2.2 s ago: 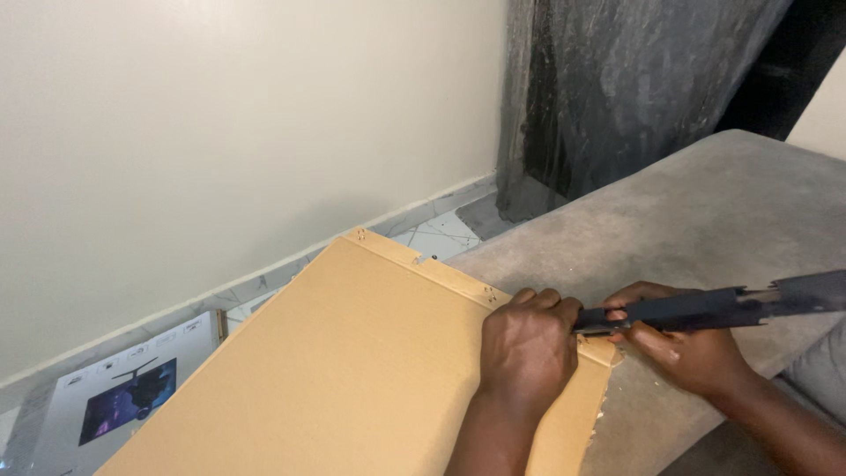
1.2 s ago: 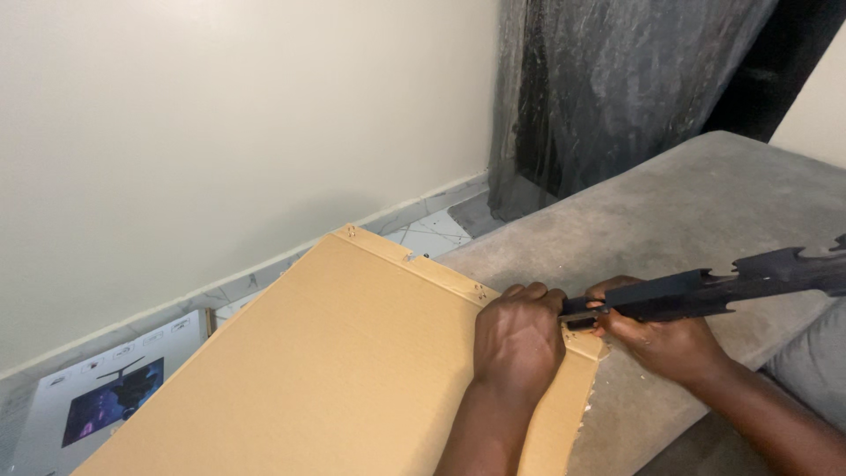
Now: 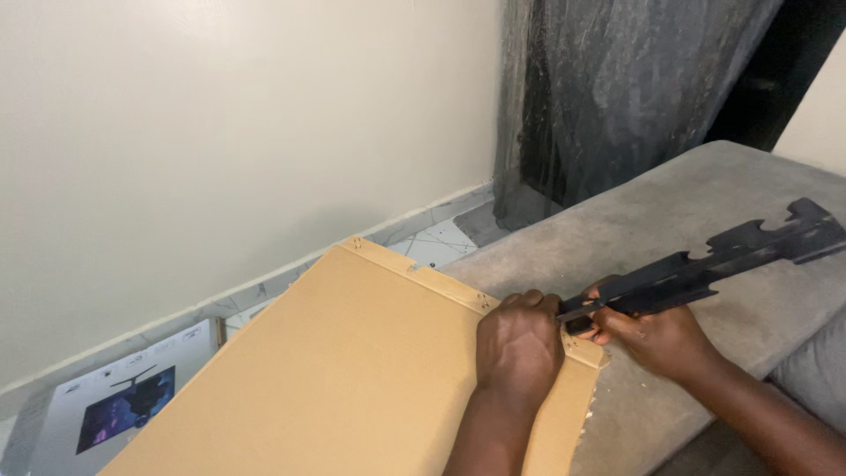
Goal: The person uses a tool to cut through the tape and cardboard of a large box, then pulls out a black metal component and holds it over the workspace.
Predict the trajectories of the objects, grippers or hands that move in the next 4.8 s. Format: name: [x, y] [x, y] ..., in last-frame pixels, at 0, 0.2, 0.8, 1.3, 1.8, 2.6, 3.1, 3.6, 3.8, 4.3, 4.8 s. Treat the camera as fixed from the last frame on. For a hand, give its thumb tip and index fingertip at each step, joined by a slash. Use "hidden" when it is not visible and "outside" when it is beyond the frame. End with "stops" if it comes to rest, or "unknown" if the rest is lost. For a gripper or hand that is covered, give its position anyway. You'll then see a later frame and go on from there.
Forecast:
black metal bracket: [687, 278] [689, 282] [659, 249] [652, 255] [654, 245] [591, 237] [554, 244] [551, 243] [548, 244] [551, 244] [552, 250]
left hand: [551, 321]/[552, 318] [551, 316]/[554, 312] [557, 291]/[547, 301] [570, 306]/[563, 285] [547, 297]/[558, 280] [567, 318]/[567, 311] [562, 334]/[549, 339] [552, 331]/[552, 318] [550, 326]/[547, 324] [547, 321]/[544, 321] [546, 321]/[550, 309]
right hand: [596, 321]/[586, 301] [595, 318]/[587, 307] [611, 315]/[597, 258] [610, 310]/[612, 237] [605, 298]/[609, 268] [566, 297]/[583, 294] [546, 294]/[556, 298] [542, 294]/[555, 296] [537, 290]/[554, 299] [543, 278]/[548, 285] [539, 280]/[550, 289]

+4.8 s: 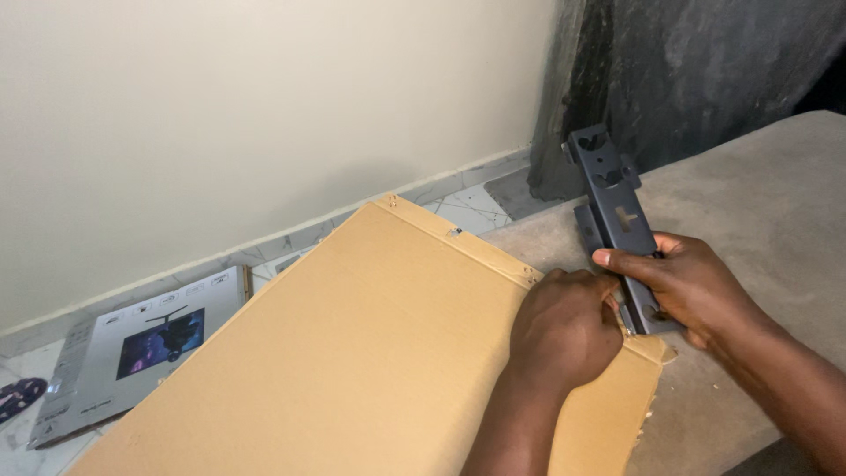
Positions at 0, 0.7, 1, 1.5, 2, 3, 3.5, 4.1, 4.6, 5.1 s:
black metal bracket: [620, 222] [656, 213] [668, 213] [677, 212] [691, 216] [655, 211] [645, 215] [678, 218] [680, 222] [716, 213]
left hand: [609, 306]/[613, 291] [673, 391]/[617, 294] [674, 393]/[617, 296] [668, 387]/[618, 294] [673, 389]/[615, 296] [676, 387]/[624, 307] [676, 388]/[630, 308] [676, 392]/[627, 305] [677, 389]/[626, 305] [681, 382]/[641, 302]
right hand: [601, 257]/[611, 268] [635, 253]/[640, 265] [645, 257]/[647, 266] [650, 261]/[649, 265] [662, 278]/[660, 285] [632, 262]/[635, 268] [632, 264]/[628, 265] [655, 273]/[657, 280] [656, 279]/[653, 281] [675, 264]/[675, 285]

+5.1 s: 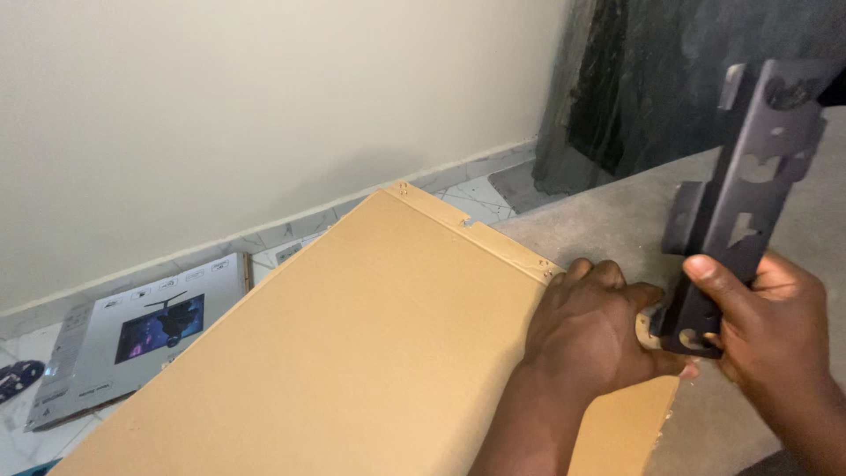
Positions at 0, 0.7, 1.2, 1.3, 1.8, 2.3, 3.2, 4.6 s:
black metal bracket: [740, 212] [749, 211] [743, 215] [747, 221] [735, 238] [738, 221] [737, 233] [741, 233]
left hand: [696, 383]/[656, 301] [697, 385]/[654, 314] [699, 381]/[662, 324] [698, 375]/[660, 322] [687, 376]/[642, 336] [700, 377]/[650, 325] [674, 365]/[648, 329] [671, 361]/[642, 334]
right hand: [693, 263]/[692, 285] [682, 266]/[697, 286] [728, 263]/[731, 307] [737, 271]/[720, 302] [730, 281]/[700, 292] [723, 253]/[712, 285] [737, 276]/[710, 306] [746, 262]/[721, 304]

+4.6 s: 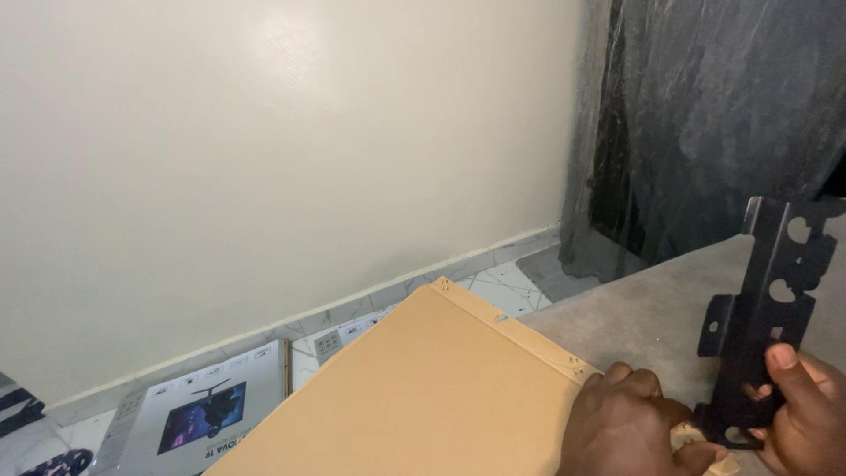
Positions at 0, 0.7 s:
black metal bracket: [769, 317] [790, 319]
left hand: [714, 458]/[680, 427] [730, 472]/[656, 427]
right hand: [781, 348]/[765, 392] [811, 356]/[764, 369]

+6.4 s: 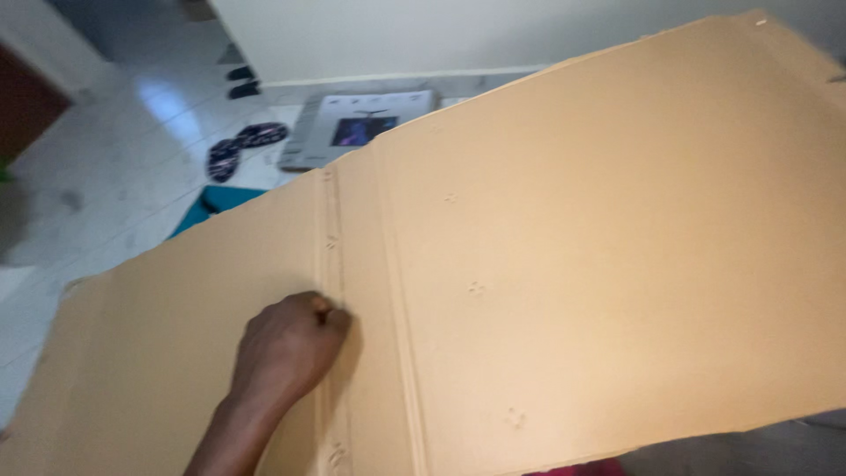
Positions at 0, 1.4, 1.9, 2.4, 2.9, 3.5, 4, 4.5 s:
black metal bracket: hidden [736, 162] [732, 175] [749, 178] [836, 139] [781, 140] [806, 150] [767, 141]
large flattened brown cardboard box: [443, 291] [562, 219] stops
left hand: [340, 317]/[328, 329] [688, 218]/[649, 218] [666, 221]/[644, 212] [672, 251]/[641, 211] [687, 299]/[624, 170] [694, 282]/[634, 168] [698, 280]/[633, 166] [703, 272]/[634, 160]
right hand: [790, 191]/[786, 166] [729, 206]/[743, 213] [734, 209]/[720, 215] [752, 205]/[732, 207] [801, 179]/[776, 200] [771, 186]/[734, 205] [794, 194]/[762, 208] [744, 184]/[735, 183]

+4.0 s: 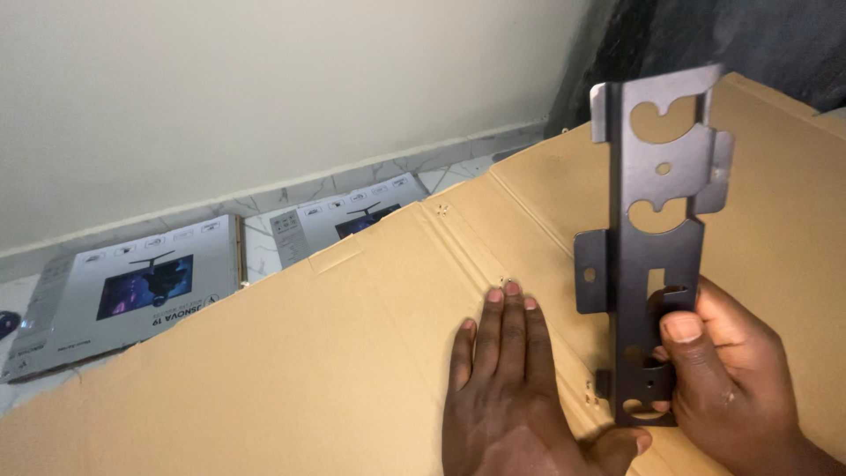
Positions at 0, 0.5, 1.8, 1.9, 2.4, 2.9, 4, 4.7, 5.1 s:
black metal bracket: [657, 258] [624, 255] [601, 247] [597, 248] [613, 245] [609, 244] [608, 245] [610, 231] [611, 228]
left hand: [638, 433]/[512, 302] [639, 424]/[513, 299] [621, 319]/[593, 316] [621, 318]/[591, 345] [622, 321]/[595, 366] [617, 316]/[585, 365] [607, 309]/[582, 345] [607, 306]/[579, 355] [609, 307]/[577, 361]
right hand: [675, 310]/[642, 317] [630, 309]/[610, 297] [609, 273]/[596, 310] [606, 267]/[600, 309] [649, 266]/[616, 309] [637, 264]/[603, 305] [639, 258]/[598, 303] [640, 262]/[604, 301] [637, 254]/[605, 290]

